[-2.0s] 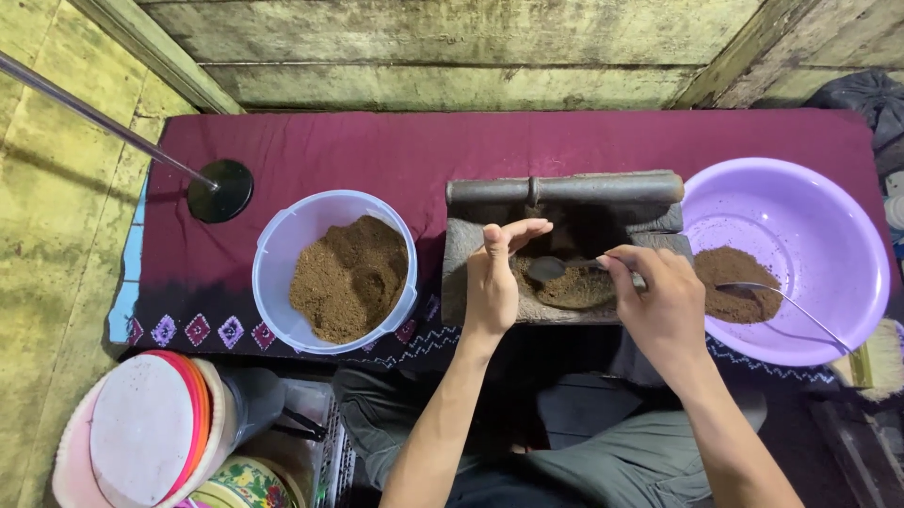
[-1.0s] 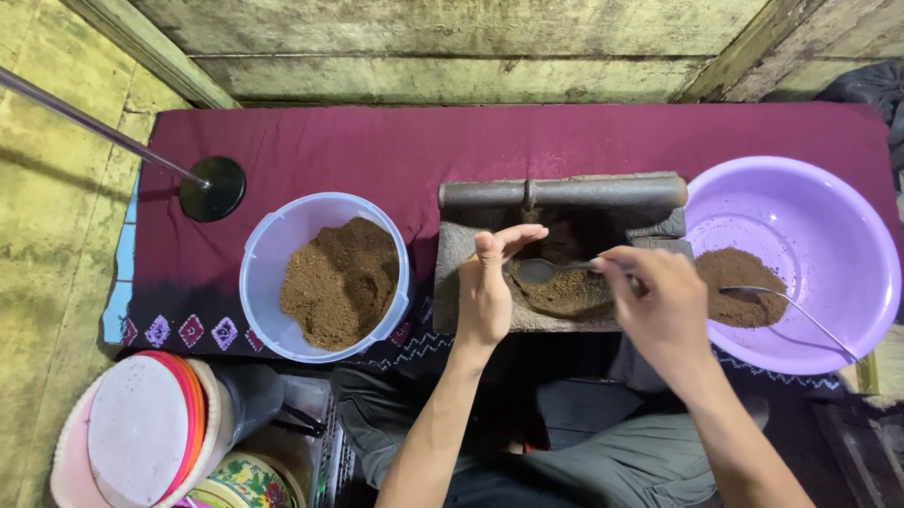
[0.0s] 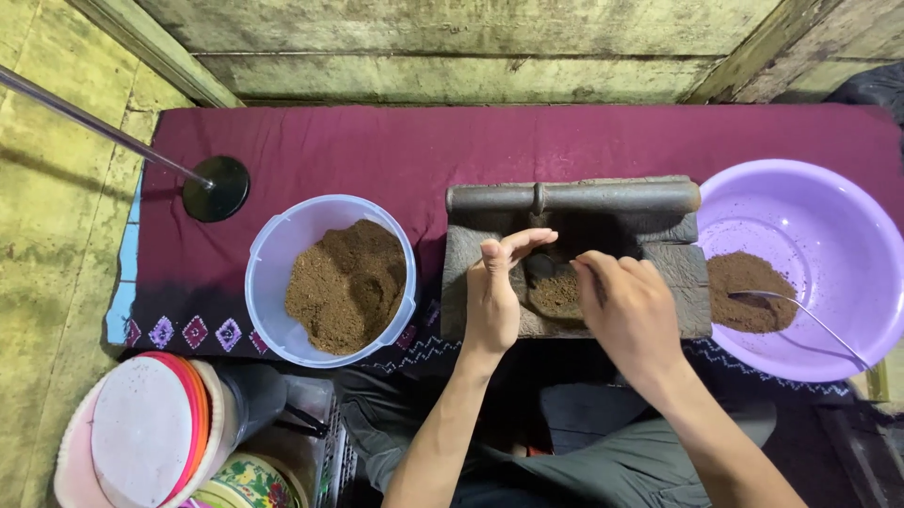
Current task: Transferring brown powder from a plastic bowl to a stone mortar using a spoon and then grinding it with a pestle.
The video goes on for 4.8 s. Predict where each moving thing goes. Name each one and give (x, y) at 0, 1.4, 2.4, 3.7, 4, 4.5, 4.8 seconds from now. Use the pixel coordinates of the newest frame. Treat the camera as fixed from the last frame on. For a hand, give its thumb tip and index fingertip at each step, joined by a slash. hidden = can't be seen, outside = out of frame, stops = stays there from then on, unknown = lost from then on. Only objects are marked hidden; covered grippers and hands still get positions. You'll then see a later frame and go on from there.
small metal spoon: (568, 265) (602, 271) (580, 274) (530, 289) (345, 295) (357, 315) (363, 311)
left hand: (479, 240)/(552, 233) (494, 239)/(555, 236) (503, 242)/(559, 242) (332, 343)/(385, 269) (186, 367)/(258, 279) (187, 371)/(280, 285) (184, 374)/(276, 285)
right hand: (585, 265)/(582, 261) (629, 277)/(620, 273) (613, 279)/(598, 285) (596, 283)/(602, 273) (370, 297)/(357, 302) (367, 305)/(371, 302) (377, 288)/(379, 284)

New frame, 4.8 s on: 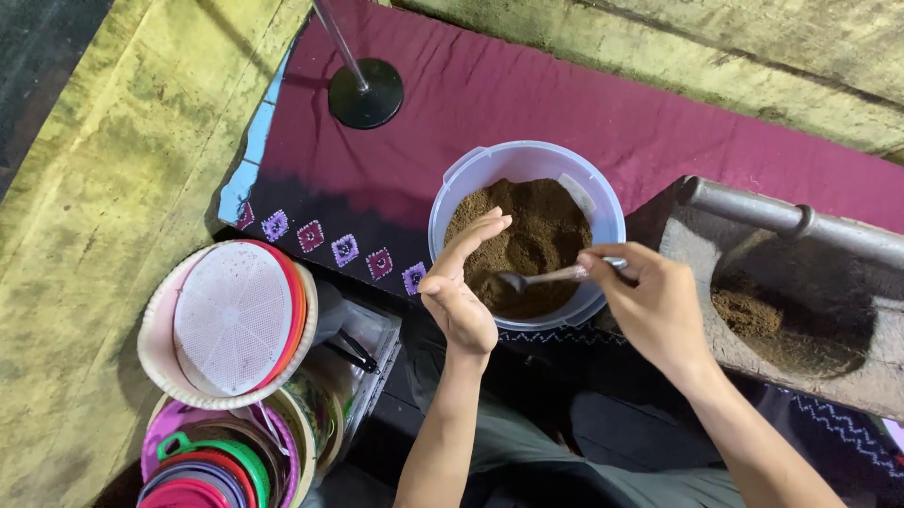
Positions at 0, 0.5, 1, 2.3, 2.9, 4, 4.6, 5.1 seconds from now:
small metal spoon: (557, 275) (579, 260) (612, 272) (823, 315) (833, 308) (824, 312) (839, 312) (858, 310)
long dark grey pestle: (826, 230) (826, 230) (826, 230) (826, 230) (826, 230) (826, 230) (826, 230) (767, 256)
left hand: (414, 287)/(507, 221) (400, 272)/(479, 201) (423, 288)/(482, 213) (751, 240)/(813, 257) (779, 235)/(804, 236) (805, 292)/(847, 291) (802, 260)/(782, 227) (699, 255)/(706, 221)
right hand: (589, 257)/(581, 252) (630, 241)/(624, 232) (673, 252)/(669, 241) (854, 336)/(848, 325) (862, 325)/(858, 316) (837, 340)/(837, 324) (856, 316)/(839, 305) (868, 311)/(856, 302)

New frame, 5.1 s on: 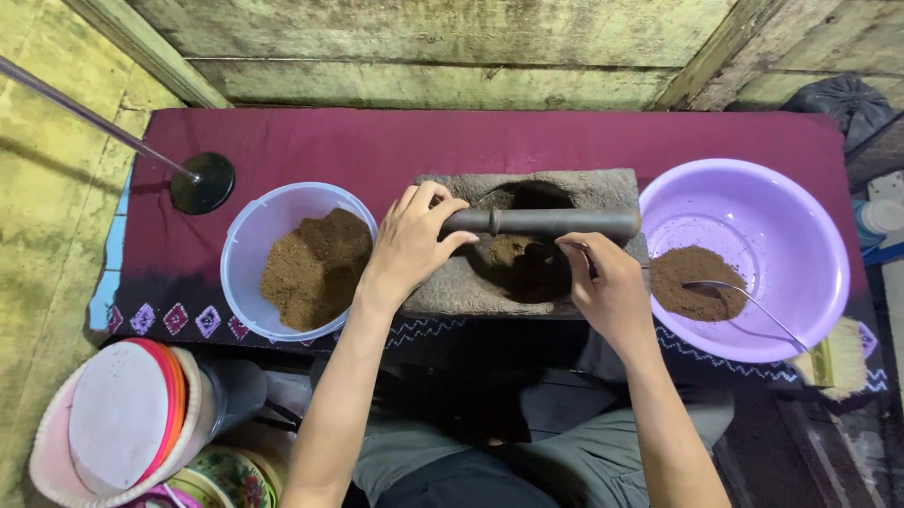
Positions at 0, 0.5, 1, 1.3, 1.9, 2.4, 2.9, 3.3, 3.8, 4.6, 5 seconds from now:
small metal spoon: (562, 248) (562, 248) (569, 261) (578, 239) (574, 238) (544, 252) (568, 231) (570, 233) (569, 227) (569, 226) (551, 249)
long dark grey pestle: (528, 222) (524, 218) (507, 200) (460, 236) (483, 254) (477, 269) (479, 270) (489, 253) (489, 279) (498, 262) (483, 261)
left hand: (469, 238)/(464, 208) (479, 238)/(457, 198) (466, 116)/(461, 147) (488, 205)/(480, 223) (496, 273)/(473, 306) (487, 275)/(465, 315) (493, 263)/(475, 301) (509, 265)/(505, 275) (503, 301)/(478, 340) (526, 254)/(503, 285) (498, 305)/(471, 338)
right hand: (569, 247)/(558, 243) (581, 242)/(568, 239) (599, 247)/(594, 239) (608, 235)/(601, 232) (592, 238)/(571, 236) (564, 255)/(544, 256) (590, 238)/(572, 233) (588, 240)/(571, 234) (588, 235)/(573, 229) (585, 231)/(572, 225) (573, 252)/(558, 248)

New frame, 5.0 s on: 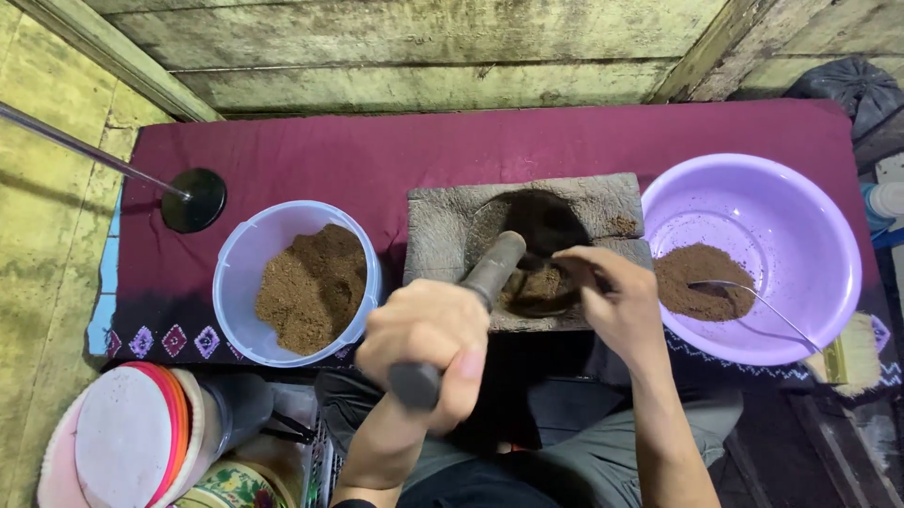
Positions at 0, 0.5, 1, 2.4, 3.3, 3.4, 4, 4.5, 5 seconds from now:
small metal spoon: (554, 261) (548, 257) (568, 236) (575, 232) (563, 235) (542, 252) (555, 256) (571, 241) (569, 233)
long dark grey pestle: (472, 296) (481, 308) (490, 289) (504, 269) (487, 280) (481, 287) (501, 293) (499, 290) (496, 287)
left hand: (488, 347)/(461, 380) (494, 357)/(477, 381) (520, 300)/(481, 310) (530, 281)/(518, 307) (504, 274)/(487, 306) (498, 307)/(481, 345) (527, 307)/(494, 347) (542, 288)/(489, 316) (515, 285)/(512, 296)
right hand: (576, 263)/(560, 260) (571, 283)/(550, 254) (589, 244)/(573, 239) (595, 240)/(579, 234) (583, 246)/(562, 236) (563, 262)/(544, 256) (573, 263)/(557, 260) (587, 246)/(572, 242) (588, 242)/(574, 236)

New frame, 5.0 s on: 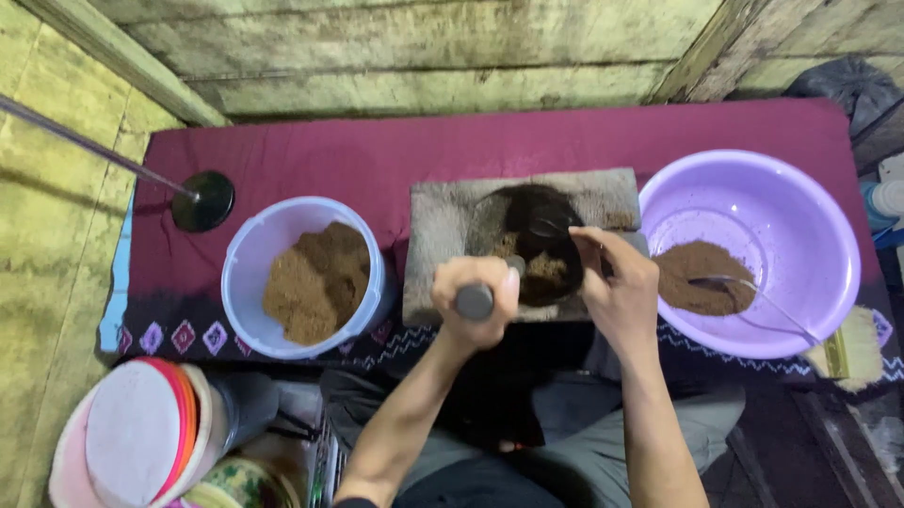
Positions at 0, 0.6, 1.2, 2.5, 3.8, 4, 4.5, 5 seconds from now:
small metal spoon: (566, 231) (567, 235) (559, 236) (541, 260) (535, 261) (552, 248) (540, 264) (543, 264)
long dark grey pestle: (494, 282) (490, 275) (493, 284) (481, 291) (469, 305) (468, 311) (450, 294) (477, 290)
left hand: (514, 281)/(510, 291) (517, 265)/(496, 302) (523, 280)/(499, 317) (502, 292)/(488, 324) (486, 310)/(467, 348) (484, 320)/(469, 355) (463, 318)/(453, 357) (496, 294)/(480, 332)
right hand: (585, 240)/(571, 234) (584, 242)/(570, 236) (579, 246)/(561, 241) (563, 270)/(546, 264) (560, 267)/(539, 266) (576, 255)/(558, 250) (570, 259)/(547, 261) (561, 268)/(545, 266)

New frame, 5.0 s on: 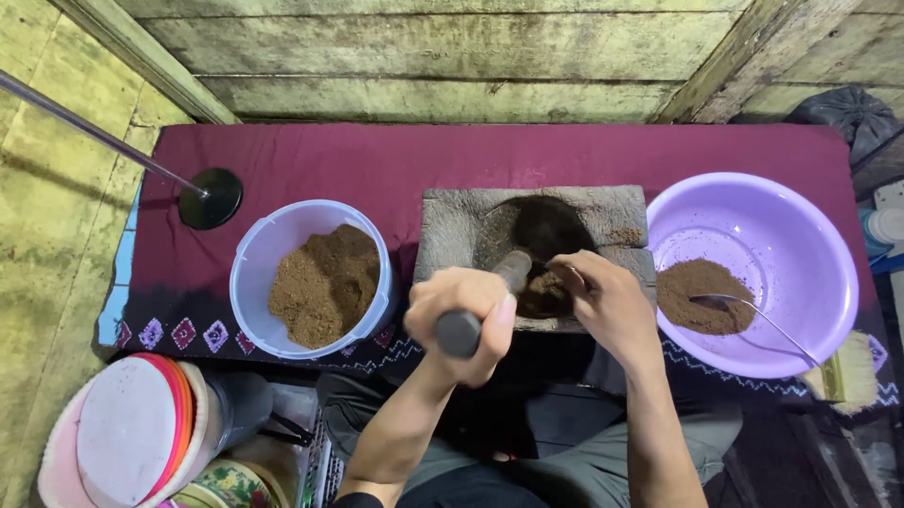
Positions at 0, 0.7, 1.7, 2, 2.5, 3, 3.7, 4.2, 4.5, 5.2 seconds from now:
small metal spoon: (551, 267) (557, 262) (562, 256) (566, 260) (556, 267) (551, 270) (556, 269) (545, 267) (565, 242) (561, 236)
long dark grey pestle: (493, 289) (479, 296) (489, 279) (470, 302) (479, 292) (483, 289) (476, 306) (489, 295) (496, 294) (497, 285)
left hand: (513, 293)/(495, 330) (492, 324)/(481, 362) (515, 270)/(503, 291) (479, 329)/(464, 364) (492, 346)/(466, 367) (500, 293)/(481, 322) (477, 345)/(459, 365) (501, 304)/(485, 333) (522, 285)/(490, 312) (516, 283)/(495, 313)
right hand: (569, 270)/(553, 269) (587, 264)/(566, 256) (580, 260)/(566, 253) (590, 264)/(576, 260) (579, 279)/(567, 254) (569, 270)/(556, 264) (585, 290)/(564, 265) (570, 272)/(556, 262) (585, 254)/(568, 244) (582, 252)/(563, 241)

